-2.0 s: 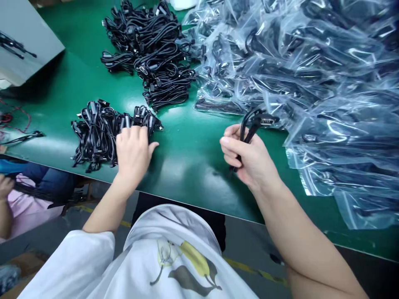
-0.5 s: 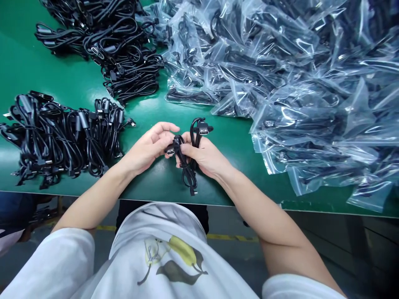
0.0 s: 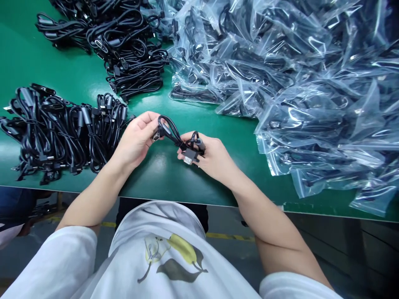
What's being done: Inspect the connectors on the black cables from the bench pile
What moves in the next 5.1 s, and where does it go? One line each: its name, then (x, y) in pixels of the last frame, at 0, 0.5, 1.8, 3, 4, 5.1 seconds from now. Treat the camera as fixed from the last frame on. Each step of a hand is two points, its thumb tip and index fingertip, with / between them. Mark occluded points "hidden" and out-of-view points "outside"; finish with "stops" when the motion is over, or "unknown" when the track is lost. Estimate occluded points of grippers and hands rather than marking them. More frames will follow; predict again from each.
coiled black cable: (195, 148) (195, 150) (223, 136) (225, 137) (211, 146) (197, 151)
coiled black cable: (175, 138) (178, 140) (211, 127) (215, 140) (200, 146) (188, 153)
coiled black cable: hidden hidden hidden (105, 115) (184, 131) (171, 140)
left hand: (171, 120)/(164, 125) (173, 129)/(165, 127) (195, 165)/(185, 160) (126, 135)/(116, 115) (171, 124)/(168, 111) (169, 128)/(160, 125)
right hand: (179, 152)/(180, 145) (173, 149)/(173, 152) (202, 123)/(199, 128) (195, 138)/(198, 134) (184, 142)/(180, 141) (172, 153)/(175, 151)

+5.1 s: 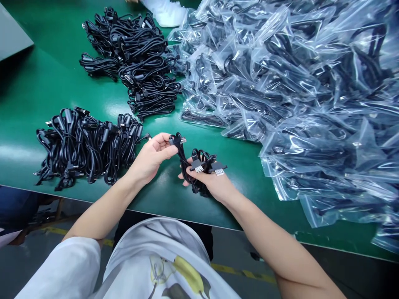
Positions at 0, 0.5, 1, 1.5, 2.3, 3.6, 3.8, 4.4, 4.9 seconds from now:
coiled black cable: (206, 169) (203, 174) (236, 156) (244, 156) (234, 164) (223, 158) (218, 162) (212, 164) (216, 165)
coiled black cable: (197, 170) (194, 173) (226, 156) (234, 155) (228, 164) (216, 160) (212, 163) (207, 166) (210, 167)
coiled black cable: (183, 158) (184, 165) (217, 149) (224, 148) (222, 164) (212, 157) (208, 161) (202, 162) (205, 163)
coiled black cable: hidden hidden hidden hidden (125, 135) (194, 148) (190, 155) (189, 162) (189, 160)
left hand: (182, 147)/(174, 143) (183, 151)/(174, 143) (203, 184)/(194, 181) (205, 174)/(201, 180) (146, 154)/(140, 141) (173, 137)/(172, 137) (176, 139)/(169, 132) (178, 146)/(179, 145) (179, 146)/(173, 144)
right hand: (182, 170)/(184, 168) (181, 171)/(177, 166) (215, 145)/(211, 140) (220, 148)/(219, 141) (210, 163)/(216, 160) (201, 159)/(204, 159) (196, 163)/(200, 164) (193, 167)/(196, 165) (195, 167)/(198, 165)

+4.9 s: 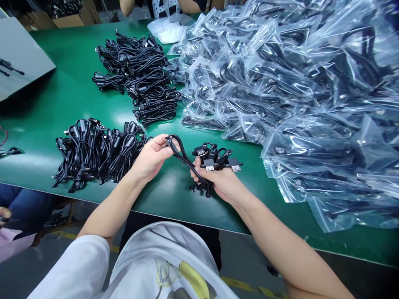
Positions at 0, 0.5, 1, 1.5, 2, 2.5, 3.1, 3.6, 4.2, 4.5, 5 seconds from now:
coiled black cable: (212, 165) (218, 163) (201, 185) (220, 172) (243, 156) (242, 155) (167, 137) (93, 84) hidden hidden hidden
coiled black cable: (207, 168) (212, 165) (196, 186) (213, 172) (233, 156) (231, 156) (166, 137) (92, 84) hidden hidden hidden
coiled black cable: (202, 164) (207, 161) (192, 181) (210, 167) (230, 150) (230, 150) (163, 137) (90, 83) hidden hidden hidden
coiled black cable: (187, 161) (191, 154) (183, 157) (183, 170) (217, 157) (216, 155) (161, 139) (90, 87) hidden hidden hidden
coiled black cable: hidden hidden hidden hidden hidden hidden hidden hidden hidden (136, 154) (144, 158)
left hand: (176, 148)/(172, 147) (180, 146)/(174, 135) (177, 142)/(178, 133) (175, 146)/(182, 137) (204, 184)/(197, 171) (207, 187)/(204, 174) (75, 171)/(48, 150) (86, 169)/(68, 154) (81, 164)/(72, 151) (62, 165)/(57, 149) (114, 165)/(119, 159)

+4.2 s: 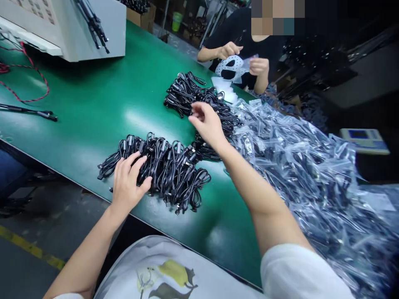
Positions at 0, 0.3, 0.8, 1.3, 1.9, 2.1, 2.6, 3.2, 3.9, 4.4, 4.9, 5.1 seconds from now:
coiled black cable: hidden (202, 185) (207, 192) (231, 204) (235, 202) (253, 204) (262, 214) (265, 215) (263, 227) (294, 217) stops
coiled black cable: hidden hidden hidden (241, 214) (260, 207) stops
coiled black cable: hidden hidden hidden (206, 205) (194, 201) (209, 225) (250, 229) stops
left hand: (148, 173)/(145, 156) (144, 172)/(146, 155) (194, 195)/(194, 188) (193, 197)/(197, 185) (206, 221)/(197, 214) (219, 216)/(213, 209) (267, 210)/(250, 197) (261, 209)/(253, 194) (259, 200)/(250, 200) (263, 239)/(250, 225) (256, 225)/(249, 223) (255, 224)/(250, 223)
right hand: (192, 118)/(192, 107) (217, 196)/(213, 195) (206, 201)/(207, 195) (230, 209)/(232, 205) (229, 205)/(232, 204) (244, 205)/(243, 202) (252, 221)/(250, 214) (257, 219)/(247, 216) (261, 223)/(243, 219) (293, 212)/(280, 208) (304, 224)/(287, 214) (303, 226)/(288, 215)

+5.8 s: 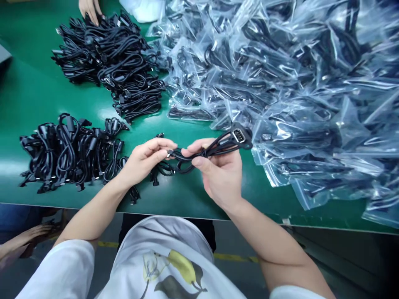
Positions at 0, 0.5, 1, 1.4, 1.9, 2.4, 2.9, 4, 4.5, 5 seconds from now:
coiled black cable: (207, 151) (201, 158) (200, 158) (197, 171) (183, 181) (182, 184) (175, 181) (176, 198) (244, 164) (353, 162)
left hand: (169, 154)/(175, 150) (167, 151)/(173, 151) (169, 152)/(175, 155) (167, 151)/(170, 158) (176, 159)/(170, 168) (176, 159)/(171, 168) (159, 147)/(162, 150) (171, 158)/(174, 162) unknown
right hand: (192, 155)/(199, 146) (183, 165)/(196, 157) (184, 164)/(200, 157) (180, 170)/(187, 163) (172, 160)/(173, 163) (175, 160)/(174, 164) (168, 176)/(163, 152) (168, 184)/(160, 188) (246, 175)/(243, 166) (361, 170)/(372, 155)

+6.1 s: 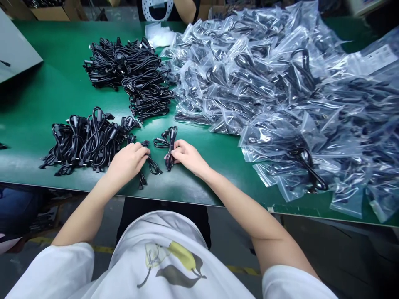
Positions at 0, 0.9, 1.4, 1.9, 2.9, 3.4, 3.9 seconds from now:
coiled black cable: hidden (187, 145) (185, 146) (191, 144) (202, 137) (196, 144) (189, 144)
left hand: (148, 154)/(150, 155) (179, 136)/(176, 135) (177, 134)/(176, 138) (179, 137)/(178, 138) (188, 162)/(183, 164) (189, 171)/(180, 173) (184, 147)/(178, 144)

